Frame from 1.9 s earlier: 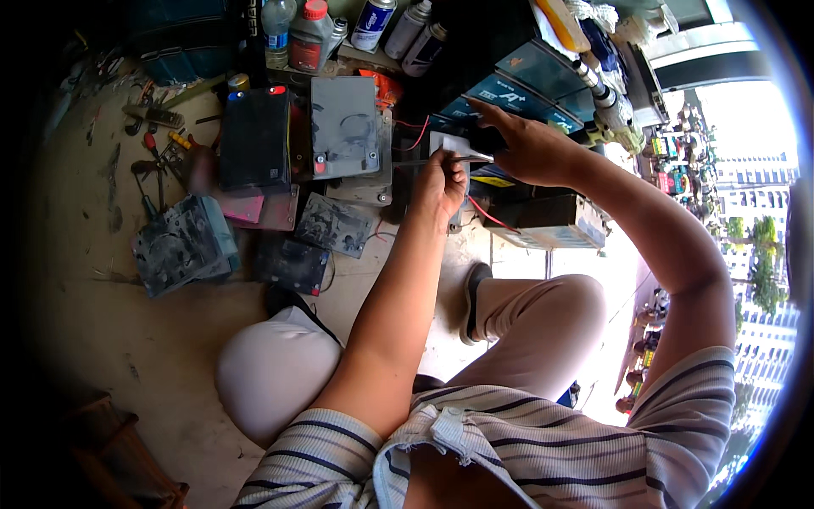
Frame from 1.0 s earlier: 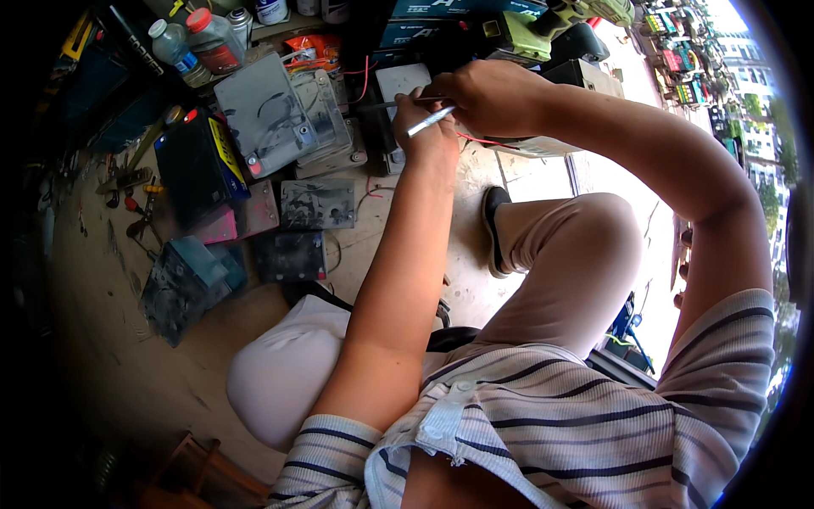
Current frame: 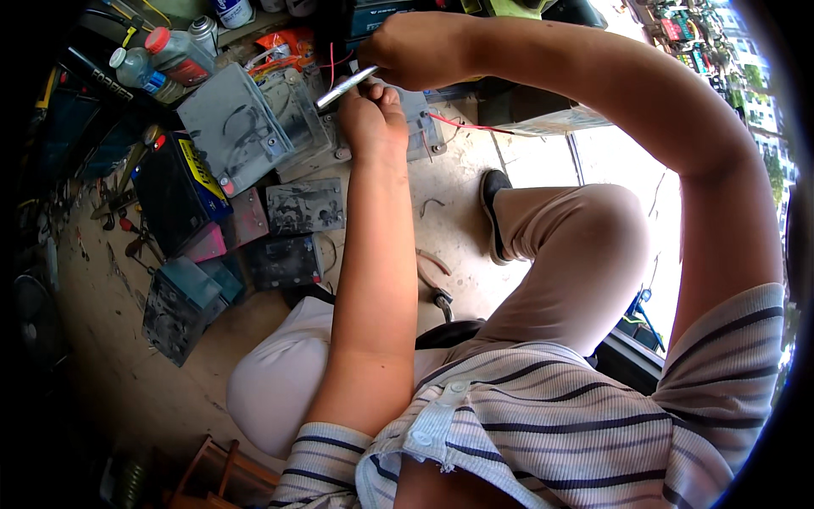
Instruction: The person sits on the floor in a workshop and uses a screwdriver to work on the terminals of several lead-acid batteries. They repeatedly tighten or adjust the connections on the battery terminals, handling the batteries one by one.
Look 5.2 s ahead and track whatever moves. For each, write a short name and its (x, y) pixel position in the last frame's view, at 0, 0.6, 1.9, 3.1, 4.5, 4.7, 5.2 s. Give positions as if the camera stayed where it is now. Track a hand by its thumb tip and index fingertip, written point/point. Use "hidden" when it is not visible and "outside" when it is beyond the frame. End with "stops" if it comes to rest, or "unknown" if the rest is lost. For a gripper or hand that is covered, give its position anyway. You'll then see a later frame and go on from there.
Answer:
metal T-handle socket wrench: (356, 83) (320, 80) (344, 59) (333, 60) (311, 61) (319, 63) (331, 50)
left hand: (345, 79)/(361, 76) (322, 71)/(331, 69) (388, 96)/(395, 92) (388, 98)/(394, 95) (344, 101)/(358, 92) (314, 90)/(335, 76) (306, 61)/(310, 59)
right hand: (387, 70)/(377, 67) (341, 65)/(333, 64) (370, 37)/(377, 37) (363, 60)/(362, 59) (354, 37)/(349, 34) (348, 38)/(345, 38) (315, 36)/(287, 49)

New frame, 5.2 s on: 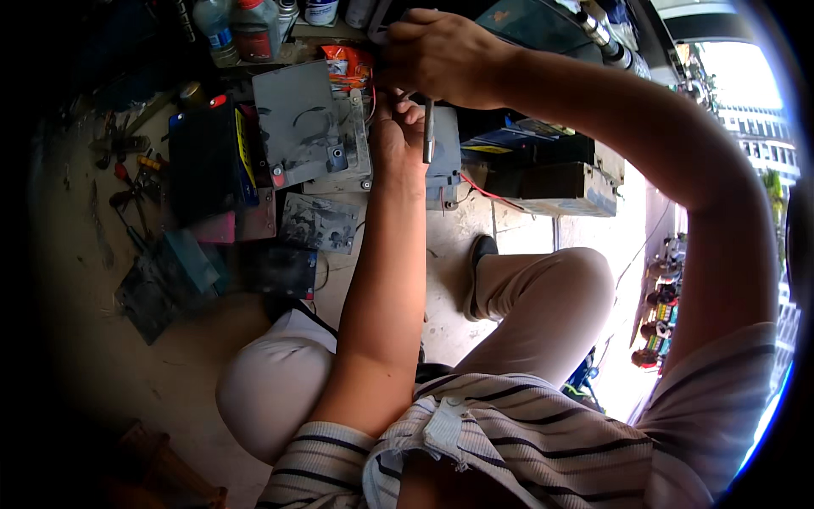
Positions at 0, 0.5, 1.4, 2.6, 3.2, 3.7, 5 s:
metal T-handle socket wrench: (417, 92) (411, 93) (432, 93) (429, 89) (436, 105) (444, 112) (428, 121)
left hand: (384, 89)/(391, 90) (378, 97)/(391, 92) (416, 84)/(418, 85) (439, 85)/(443, 85) (444, 91)/(451, 92) (453, 95)/(461, 98) (453, 101)/(459, 108)
right hand: (418, 76)/(388, 74) (417, 70)/(405, 59) (504, 80)/(476, 62) (484, 88)/(461, 75) (498, 93)/(469, 69) (510, 133)/(494, 135) (474, 108)/(443, 84)

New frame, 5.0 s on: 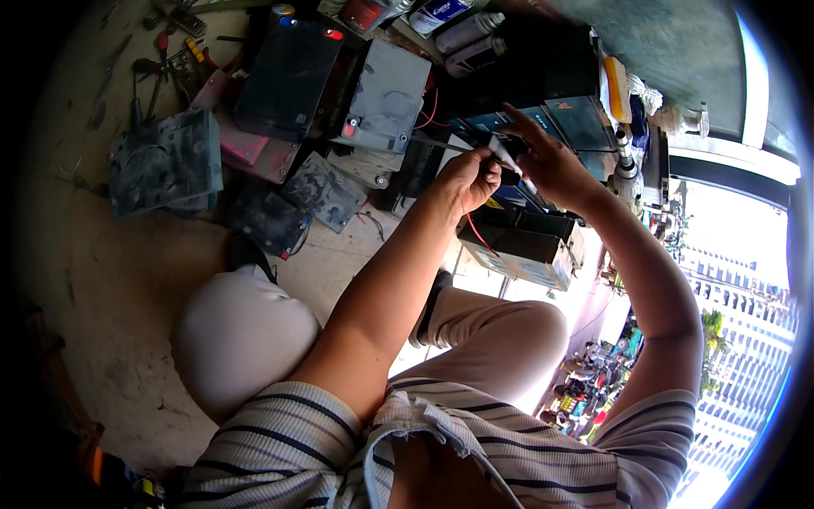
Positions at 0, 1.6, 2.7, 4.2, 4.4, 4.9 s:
metal T-handle socket wrench: (473, 151) (488, 154) (486, 134) (487, 130) (490, 131) (483, 126)
left hand: (494, 146)/(496, 153) (486, 149)/(497, 152) (455, 142)/(468, 152) (410, 112)/(417, 114) (407, 114)/(415, 117) (394, 121)/(395, 127)
right hand: (520, 158)/(504, 131) (512, 189)/(512, 169) (501, 150)/(504, 148) (506, 145)/(506, 140) (505, 144)/(505, 140) (502, 135)/(501, 133)

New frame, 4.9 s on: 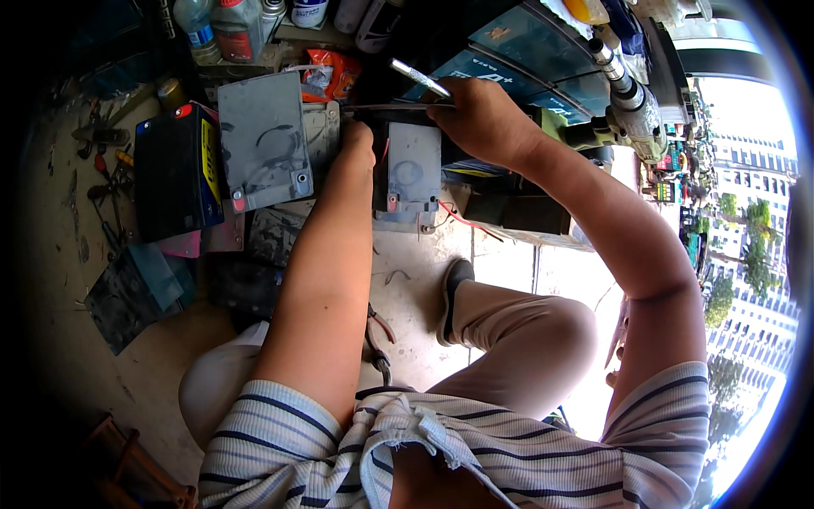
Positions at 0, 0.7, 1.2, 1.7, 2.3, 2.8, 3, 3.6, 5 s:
metal T-handle socket wrench: (410, 106) (403, 95) (393, 91) (350, 72) (388, 84) (378, 87) (379, 93) (373, 80) (372, 76)
left hand: (349, 122)/(355, 125) (348, 121)/(352, 126) (346, 122)/(351, 127) (365, 115)/(385, 117) (372, 71)/(381, 69) (373, 73)/(383, 69) (379, 74)/(388, 72) (360, 66)/(371, 67) (370, 59)/(383, 57)
right hand: (437, 107)/(440, 103) (420, 91)/(425, 87) (409, 83)/(420, 87) (373, 57)/(381, 52) (411, 78)/(407, 80) (364, 61)/(348, 31) (377, 154)/(354, 148) (407, 151)/(381, 141) (392, 76)/(367, 39)

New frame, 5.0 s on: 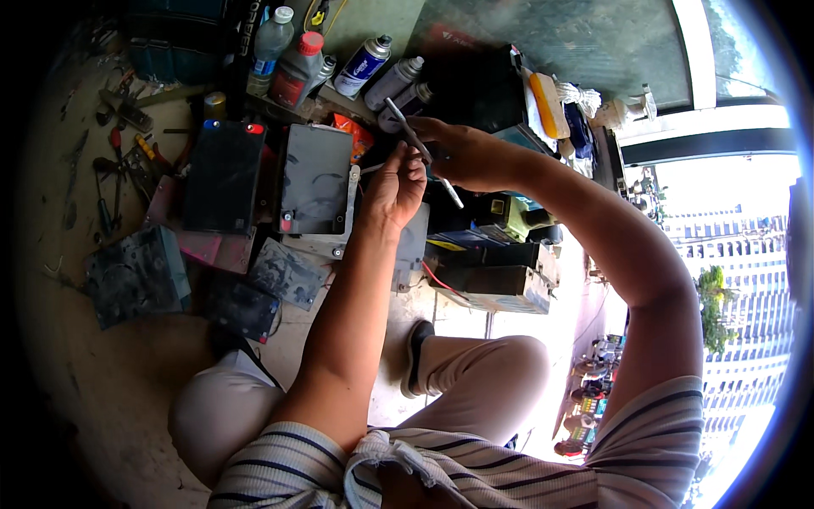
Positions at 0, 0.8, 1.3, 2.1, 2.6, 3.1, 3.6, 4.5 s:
metal T-handle socket wrench: (407, 155) (412, 158) (408, 153) (421, 181) (427, 216) (471, 331) (452, 372) (513, 364)
left hand: (403, 141)/(412, 142) (408, 143)/(416, 143) (410, 137)/(416, 138) (425, 163)/(436, 174) (432, 212)/(446, 210) (481, 334)/(489, 333) (457, 367)/(455, 369) (395, 297)/(393, 281)
right hand: (430, 160)/(414, 128) (440, 146)/(425, 122) (438, 150)/(417, 133) (437, 233)/(407, 230) (469, 345)/(451, 334) (492, 358)/(479, 344) (476, 381)/(466, 374) (522, 363)/(516, 360)

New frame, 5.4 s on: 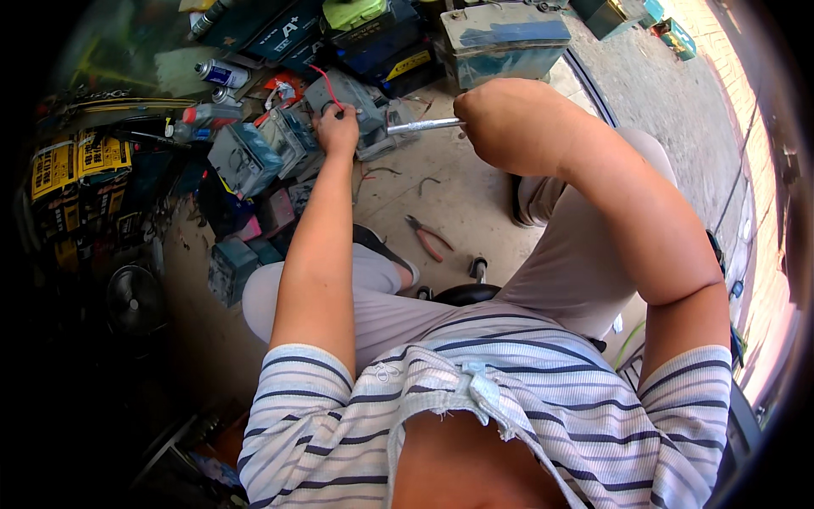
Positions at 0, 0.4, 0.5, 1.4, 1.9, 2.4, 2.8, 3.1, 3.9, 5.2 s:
metal T-handle socket wrench: (460, 129) (420, 100) (405, 88) (373, 97) (378, 94) (377, 94) (375, 92) (373, 93) (329, 71) (316, 77)
short red battery wire: (329, 88) (320, 121) (320, 120) (319, 124) (317, 119) (322, 112) (323, 110) (322, 111) (322, 111) (320, 119)
left hand: (351, 108)/(345, 110) (348, 114)/(346, 117) (350, 114)/(348, 115) (358, 111)/(339, 108) (360, 107)/(354, 107) (362, 104)/(359, 105) (364, 104)/(363, 106) (365, 104)/(364, 106) (362, 107)/(356, 107) (361, 109)/(360, 112)
right hand: (484, 128)/(485, 128) (434, 74)/(437, 66) (423, 73)/(423, 61) (386, 81)/(400, 72) (392, 80)/(400, 68) (388, 81)/(398, 69) (387, 79)/(396, 68) (385, 79)/(394, 68) (326, 50)/(328, 54) (307, 60)/(321, 58)

